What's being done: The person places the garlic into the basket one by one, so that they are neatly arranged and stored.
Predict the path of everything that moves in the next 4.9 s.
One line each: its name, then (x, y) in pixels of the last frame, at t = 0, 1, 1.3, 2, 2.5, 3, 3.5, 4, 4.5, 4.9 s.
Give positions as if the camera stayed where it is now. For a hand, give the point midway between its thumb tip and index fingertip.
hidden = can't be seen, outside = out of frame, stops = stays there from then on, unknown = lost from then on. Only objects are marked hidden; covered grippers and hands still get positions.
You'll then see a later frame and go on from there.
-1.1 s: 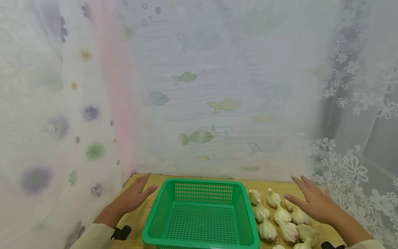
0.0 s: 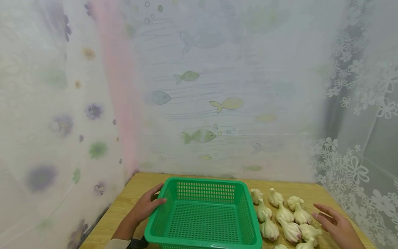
white garlic bulb: (308, 232) (308, 232) (308, 232) (309, 232) (309, 231) (309, 228) (307, 217) (296, 205) (280, 197) (266, 191)
right hand: (312, 207) (313, 219) (312, 225) (309, 232) (311, 230) (312, 226) (312, 214) (296, 200) (280, 192) (266, 185)

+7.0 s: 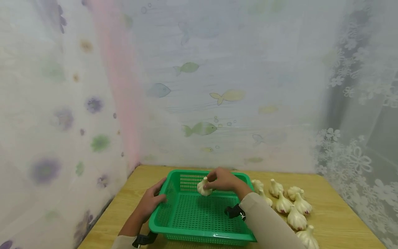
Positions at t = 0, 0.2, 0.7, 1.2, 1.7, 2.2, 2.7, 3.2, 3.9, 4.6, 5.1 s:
white garlic bulb: (204, 187) (202, 189) (195, 195) (191, 197) (187, 195) (185, 197) (182, 193) stops
right hand: (202, 184) (200, 187) (193, 191) (188, 194) (187, 196) (185, 195) (184, 198) (184, 195) stops

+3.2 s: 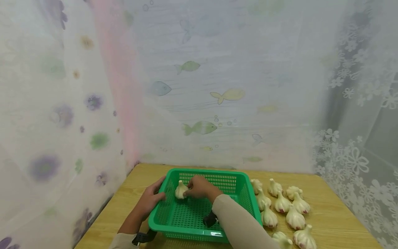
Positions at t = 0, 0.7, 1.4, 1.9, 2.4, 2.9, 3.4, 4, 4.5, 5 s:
right hand: (183, 193) (183, 193) (183, 190) (182, 191) (181, 191) (182, 193) (184, 188) (191, 183) (207, 180) (236, 183)

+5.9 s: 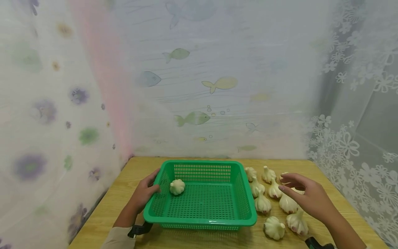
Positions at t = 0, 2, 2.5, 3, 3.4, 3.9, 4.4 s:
white garlic bulb with purple streaks: (297, 223) (297, 223) (297, 223) (298, 223) (300, 218) (301, 207) (292, 195)

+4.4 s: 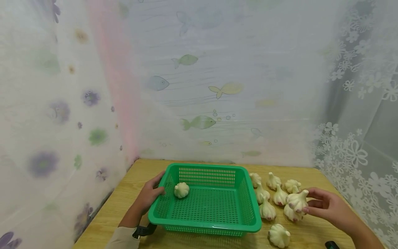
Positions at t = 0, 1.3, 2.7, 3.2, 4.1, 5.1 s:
white garlic bulb with purple streaks: (297, 202) (272, 182) (236, 177) (225, 177) (212, 181) (202, 186)
right hand: (300, 198) (271, 180) (234, 174) (223, 175) (210, 178) (201, 182)

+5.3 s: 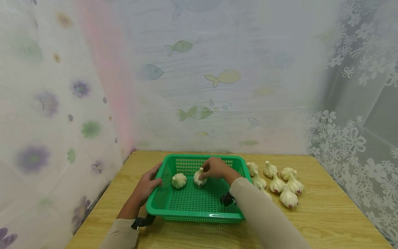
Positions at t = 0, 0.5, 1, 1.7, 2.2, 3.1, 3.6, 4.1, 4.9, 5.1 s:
right hand: (198, 174) (197, 174) (193, 175) (193, 176) (192, 176) (195, 167) (202, 165) (211, 164) (246, 161) (253, 163)

